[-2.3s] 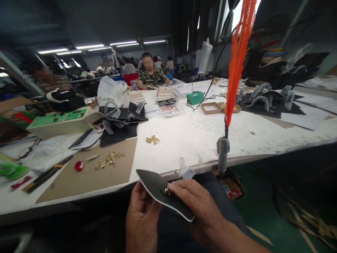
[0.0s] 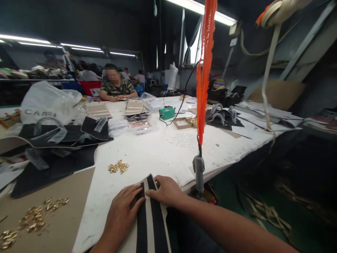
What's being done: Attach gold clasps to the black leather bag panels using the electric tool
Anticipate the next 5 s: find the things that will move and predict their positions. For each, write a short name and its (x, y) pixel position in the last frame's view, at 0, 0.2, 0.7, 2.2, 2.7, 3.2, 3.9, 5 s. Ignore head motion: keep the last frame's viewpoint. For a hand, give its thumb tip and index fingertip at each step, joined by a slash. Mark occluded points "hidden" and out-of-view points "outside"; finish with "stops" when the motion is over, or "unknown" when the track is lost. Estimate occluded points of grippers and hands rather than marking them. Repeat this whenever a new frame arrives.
black leather bag panel with striped beige back: (150, 225) (150, 217) (151, 210) (149, 206) (147, 215) (144, 223) (142, 248) (143, 248)
gray electric screwdriver: (199, 173) (199, 169) (215, 163) hidden hidden (210, 170) stops
left hand: (143, 198)/(143, 190) (144, 197)/(143, 189) (144, 196)/(142, 188) (151, 209)/(148, 201) unknown
right hand: (151, 193)/(154, 187) (197, 179)/(202, 178) (211, 169)/(216, 172) unknown

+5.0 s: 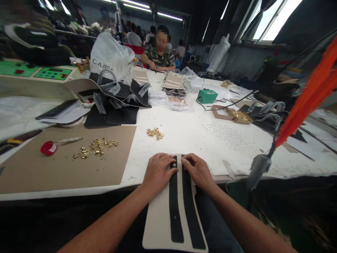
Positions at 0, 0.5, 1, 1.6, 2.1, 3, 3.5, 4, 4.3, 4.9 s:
black leather bag panel with striped beige back: (175, 204) (177, 199) (176, 203) (174, 205) (174, 205) (176, 203) (177, 202) (195, 199) (173, 206) (160, 201)
gray electric screwdriver: (258, 171) (261, 167) (228, 139) (196, 137) (192, 138) (235, 143) (256, 172) stops
left hand: (176, 169)/(177, 161) (177, 166)/(177, 161) (177, 168)/(177, 161) (178, 168)/(177, 163) (178, 167)/(178, 159) (177, 168)/(177, 161) (178, 169)/(179, 163) (153, 176)/(173, 172) (158, 205)/(168, 184) (149, 191)/(159, 189)
right hand: (185, 160)/(184, 163) (251, 168)/(259, 170) (206, 143)/(209, 144) (173, 144)/(179, 145) (169, 148)/(174, 148) (209, 151)/(211, 152) (235, 199)/(251, 183) (206, 205)/(200, 204) (188, 166)/(182, 171) (158, 141)/(157, 142)

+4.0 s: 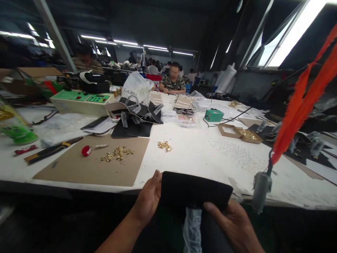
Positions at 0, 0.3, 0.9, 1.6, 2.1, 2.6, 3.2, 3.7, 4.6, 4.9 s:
black leather bag panel with striped beige back: (194, 197) (175, 198) (166, 201) (168, 207) (189, 210) (191, 211) (189, 202) (189, 206) (195, 227) (197, 226)
gold clasp: hidden hidden hidden (177, 156) (190, 193) (195, 194) (194, 194) (194, 197) (197, 208) (199, 213)
left hand: (162, 173)/(178, 175) (165, 190)/(173, 182) (158, 190)/(166, 193) (163, 193)/(168, 194) (184, 199)/(187, 199) (190, 203)/(191, 201) (189, 207)/(190, 198) (197, 220)/(193, 201) (192, 220)/(180, 207) (192, 219)/(176, 200)
right hand: (203, 203)/(199, 204) (188, 168)/(185, 175) (168, 152)/(167, 153) (177, 157)/(179, 159) (194, 197)/(193, 199) (197, 197)/(197, 198) (196, 197)/(193, 199) (198, 205)/(195, 199) outside/(207, 214) (209, 244)/(207, 216)

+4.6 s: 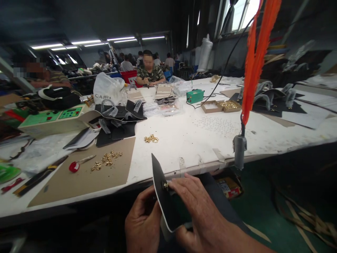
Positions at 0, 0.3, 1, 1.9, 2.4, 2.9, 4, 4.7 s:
black leather bag panel with striped beige back: (167, 200) (171, 199) (177, 202) (171, 192) (177, 181) (176, 179) (174, 182) (171, 198)
small silver washer: hidden hidden (178, 225) (171, 214) hidden hidden hidden (173, 215)
left hand: (165, 197)/(158, 189) (167, 195)/(155, 184) (171, 178)/(164, 168) (168, 164)/(165, 159) (171, 167)/(171, 162) (170, 167)/(170, 163) (170, 168)/(171, 163) (171, 172)/(171, 165)
right hand: (185, 222)/(170, 188) (183, 209)/(172, 189) (181, 180)/(178, 179) (175, 165)/(174, 164) (179, 158)/(183, 156) (214, 135)/(218, 133) (211, 138)/(214, 141) (192, 148)/(193, 150)

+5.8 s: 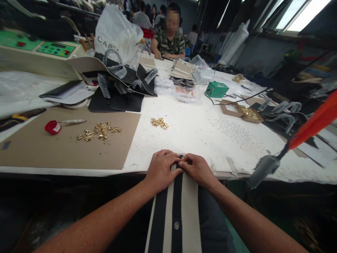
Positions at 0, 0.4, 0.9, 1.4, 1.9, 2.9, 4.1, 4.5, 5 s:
black leather bag panel with striped beige back: (176, 207) (177, 205) (177, 207) (177, 208) (177, 207) (177, 206) (180, 203) (184, 205) (188, 218)
gray electric screwdriver: (262, 171) (262, 171) (260, 162) (213, 138) (207, 139) (206, 142) (247, 169) (251, 171) (251, 171)
small silver washer: (176, 226) (177, 225) (179, 226) (179, 224) (178, 223) (178, 222) (179, 223) (183, 233) hidden
left hand: (181, 170)/(183, 161) (181, 170)/(183, 162) (182, 170)/(184, 163) (182, 170)/(183, 163) (183, 169)/(182, 164) (182, 168)/(182, 164) (180, 168)/(178, 160) (181, 172)/(175, 170) (180, 185)/(176, 175)
right hand: (181, 163)/(183, 166) (239, 170)/(244, 168) (244, 157)/(243, 160) (185, 141)/(189, 144) (180, 143)/(185, 149) (180, 149)/(186, 153) (242, 170)/(240, 167) (200, 202)/(192, 193) outside

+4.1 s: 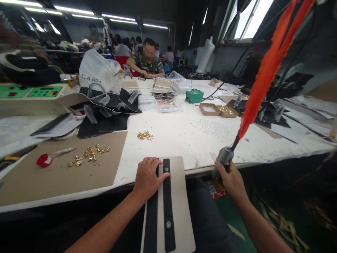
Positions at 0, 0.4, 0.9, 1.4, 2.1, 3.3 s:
black leather bag panel with striped beige back: (168, 205) (170, 205) (162, 209) (168, 207) (165, 208) (178, 202)
gold clasp: hidden hidden (171, 247) (174, 239) outside hidden
gold clasp: hidden hidden (165, 176) (174, 178) (173, 179) (185, 181)
small silver washer: (168, 224) (171, 231) hidden hidden hidden hidden
left hand: (166, 173)/(162, 166) (165, 176)/(160, 175) (154, 183)/(155, 178) (165, 188)/(168, 180) (161, 182)/(168, 176) (185, 192)/(184, 175)
right hand: (217, 162)/(218, 160) (181, 198)/(176, 192) outside (174, 182)/(176, 183) (173, 182)/(167, 179) (185, 185)/(178, 180)

